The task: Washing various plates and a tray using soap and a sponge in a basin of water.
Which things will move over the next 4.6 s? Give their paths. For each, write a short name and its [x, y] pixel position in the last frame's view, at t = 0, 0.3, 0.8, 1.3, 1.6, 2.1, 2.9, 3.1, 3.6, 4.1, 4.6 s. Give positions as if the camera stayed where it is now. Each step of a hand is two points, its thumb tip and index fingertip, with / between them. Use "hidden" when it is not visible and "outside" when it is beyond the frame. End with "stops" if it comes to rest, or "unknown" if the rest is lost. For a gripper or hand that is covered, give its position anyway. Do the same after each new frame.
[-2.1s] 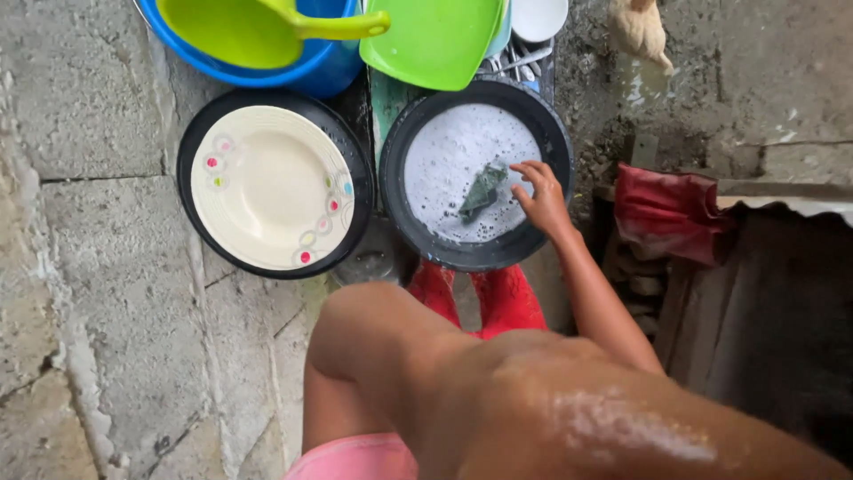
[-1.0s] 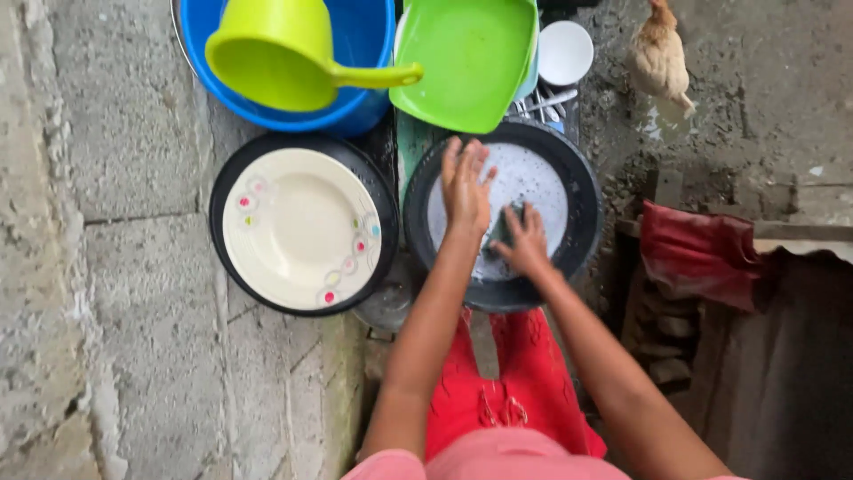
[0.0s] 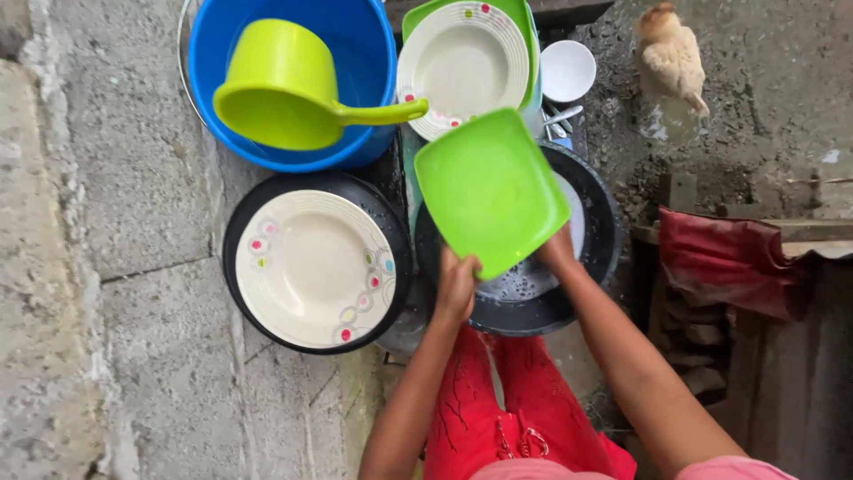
green square plastic plate: [490, 192] [503, 234] [533, 279] [531, 269] [526, 259] [490, 249] [533, 214] [512, 230] [519, 211] [510, 233] [521, 212]
dark green scouring sponge: [531, 238] [541, 232] hidden hidden hidden [498, 219] [492, 208] [545, 201] [529, 203] [514, 204] hidden
left hand: [482, 263]/[467, 228] [483, 275]/[454, 226] [502, 286]/[494, 233] [492, 292]/[480, 239] [482, 278]/[471, 228] [448, 247]/[446, 232] [453, 225]/[474, 215] [459, 238]/[474, 229] [450, 234]/[463, 223] [454, 236]/[469, 222] [447, 232]/[465, 217]
right hand: [527, 228]/[529, 214] [530, 243]/[527, 220] [512, 184]/[511, 200] [495, 181]/[496, 197] [469, 210]/[470, 212] [487, 206]/[495, 177] [466, 252]/[460, 218] [503, 225]/[514, 189] [469, 268]/[459, 238] [496, 222]/[491, 196] [476, 262]/[463, 238]

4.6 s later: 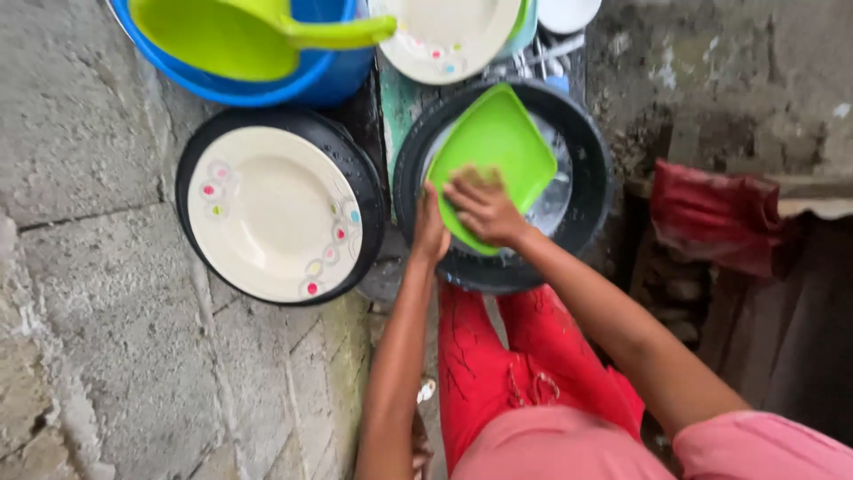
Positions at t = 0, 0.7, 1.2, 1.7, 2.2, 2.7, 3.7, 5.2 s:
green square plastic plate: [496, 157] [508, 189] [500, 177] [485, 186] [503, 212] [493, 209] [495, 196] [511, 181]
left hand: [425, 181]/[446, 165] [461, 231]/[453, 173] [446, 236]/[444, 198] [452, 228]/[428, 170] [472, 231]/[467, 169] [474, 237]/[466, 174] [450, 190]/[448, 168] [439, 193]/[452, 182]
right hand: [458, 214]/[445, 189] [472, 135]/[497, 123] [423, 180]/[434, 179] [463, 189]/[459, 174] [506, 132]/[495, 126] [497, 124]/[496, 135] [484, 185]/[496, 149] [456, 221]/[459, 177]

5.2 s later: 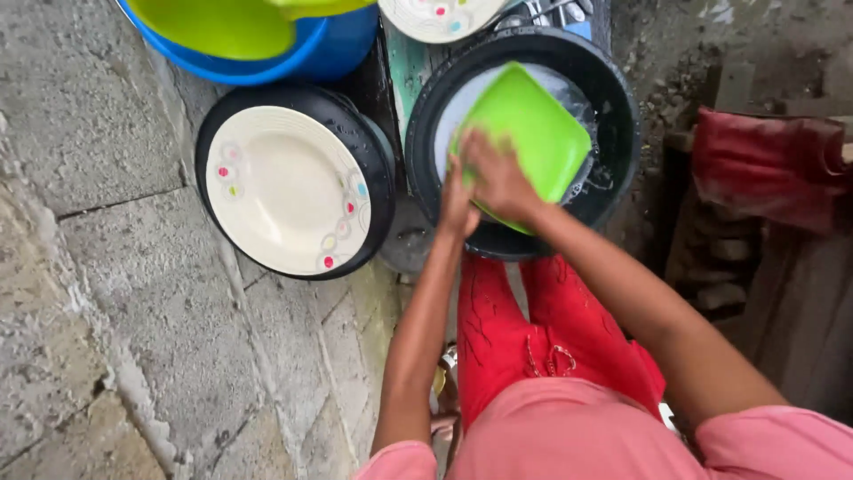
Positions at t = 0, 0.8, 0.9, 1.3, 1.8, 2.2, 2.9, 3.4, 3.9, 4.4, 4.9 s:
green square plastic plate: [526, 144] [460, 145] [467, 156] [480, 150] [521, 129] [507, 136] [523, 175] [513, 178] [528, 158] [475, 157] [497, 184]
dark green scouring sponge: hidden [505, 139] [510, 155] [503, 151] hidden hidden hidden hidden hidden [500, 173] [503, 133]
left hand: [452, 162]/[466, 150] [431, 169]/[416, 140] [432, 168]/[422, 139] [422, 162]/[438, 144] [447, 149]/[463, 133] [445, 158]/[469, 142] [483, 198]/[480, 149] [488, 219]/[476, 156] [479, 193]/[474, 145] [455, 191]/[443, 129] [475, 201]/[478, 137]
right hand: [470, 190]/[471, 143] [516, 145]/[516, 137] [508, 133]/[517, 100] [495, 163]/[483, 136] [475, 168]/[463, 139] [462, 216]/[451, 174] [494, 101]/[487, 105] [524, 74]/[515, 97] [464, 128]/[471, 138] [497, 154]/[491, 139] [512, 95]/[502, 102]

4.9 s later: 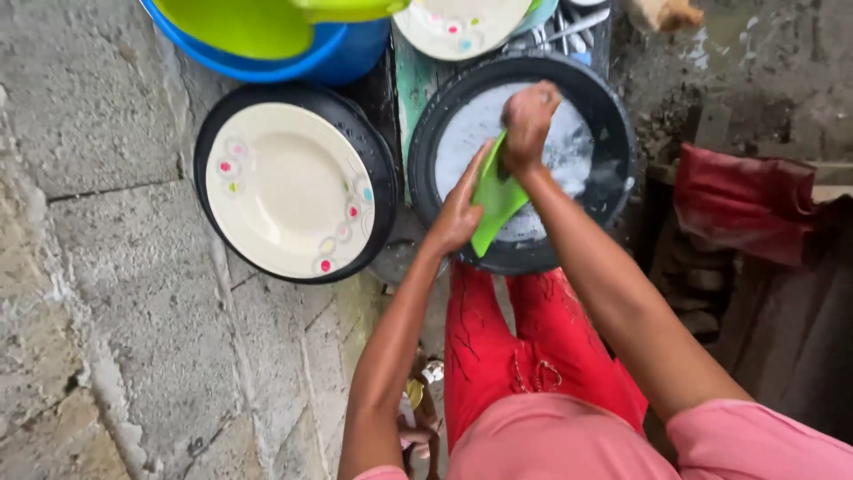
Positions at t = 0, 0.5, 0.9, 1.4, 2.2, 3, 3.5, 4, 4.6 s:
green square plastic plate: [498, 193] [500, 185] [499, 194] [479, 171] [507, 189] [471, 166] [474, 157] [494, 167] [521, 145]
dark green scouring sponge: [507, 144] hidden hidden hidden hidden hidden hidden [501, 143] [609, 126]
left hand: [475, 208]/[484, 146] [477, 210]/[484, 149] [474, 214]/[479, 151] [450, 211]/[438, 145] [469, 215]/[469, 154] [453, 219]/[421, 169] [437, 186]/[420, 165] [451, 187]/[437, 162] [483, 181]/[441, 111]
right hand: [519, 107]/[508, 113] [527, 94]/[519, 97] [506, 111]/[503, 124] [529, 146]/[533, 130] [497, 123]/[496, 119] [520, 155]/[532, 127] [471, 205]/[470, 165] [475, 177]/[492, 120] [576, 146]/[576, 133]

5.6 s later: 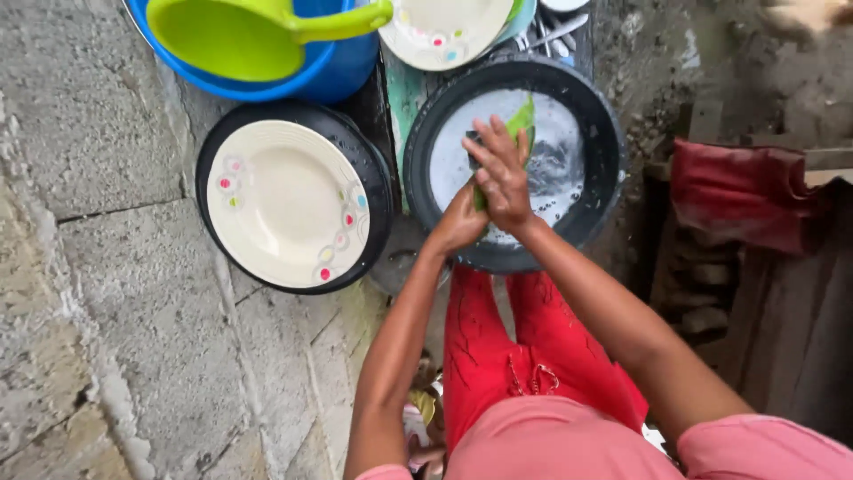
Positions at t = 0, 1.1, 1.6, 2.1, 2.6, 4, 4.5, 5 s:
green square plastic plate: [517, 131] [517, 123] [496, 172] [481, 172] [506, 127] [484, 188] [489, 182] [481, 150]
left hand: [499, 204]/[501, 160] [492, 216]/[486, 164] [486, 229]/[476, 174] [479, 219]/[472, 168] [488, 220]/[482, 168] [492, 225]/[491, 182] [480, 217]/[471, 168] [487, 199]/[476, 163]
right hand: [527, 122]/[505, 101] [501, 142]/[510, 107] [506, 111]/[512, 84] [469, 166]/[468, 127] [475, 149]/[488, 108] [484, 123]/[472, 125] [492, 115]/[487, 107] [483, 169]/[476, 151]

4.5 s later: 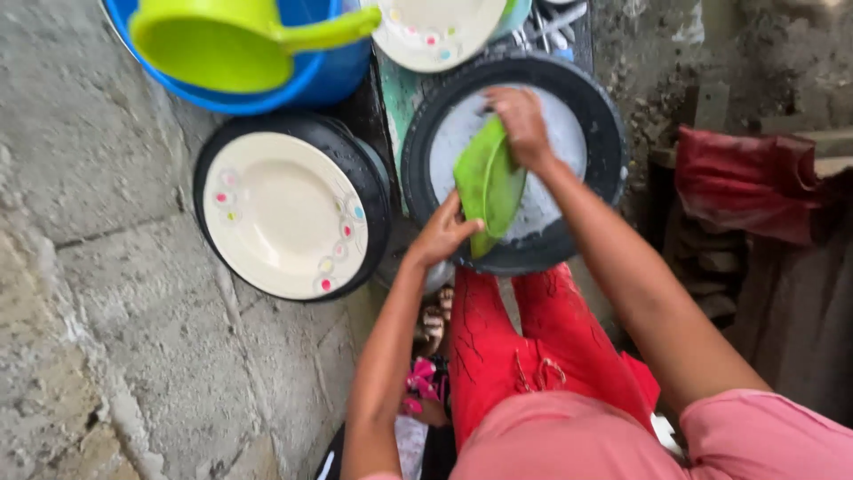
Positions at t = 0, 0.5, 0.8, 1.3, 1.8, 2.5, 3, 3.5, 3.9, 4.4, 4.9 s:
green square plastic plate: [490, 181] [482, 148] [507, 137] [497, 157] [508, 160] [494, 183] [477, 191] [468, 160] [502, 137] [509, 135] [507, 179]
dark green scouring sponge: hidden hidden hidden hidden hidden [492, 104] [505, 143] [515, 173] hidden hidden hidden
left hand: [482, 217]/[471, 168] [489, 198]/[477, 161] [494, 205]/[481, 157] [499, 209]/[498, 164] [500, 231]/[498, 185] [493, 221]/[485, 171] [490, 227]/[493, 190] [467, 206]/[459, 179] [482, 210]/[489, 186] [487, 213]/[492, 192] [489, 217]/[486, 169]
right hand: [493, 112]/[487, 103] [483, 168]/[476, 151] [496, 143]/[495, 113] [509, 105]/[504, 76] [544, 89]/[527, 93] [497, 123]/[494, 89] [494, 132]/[476, 145] [506, 177]/[505, 159] [469, 168]/[455, 140] [483, 134]/[479, 105] [483, 130]/[464, 126]

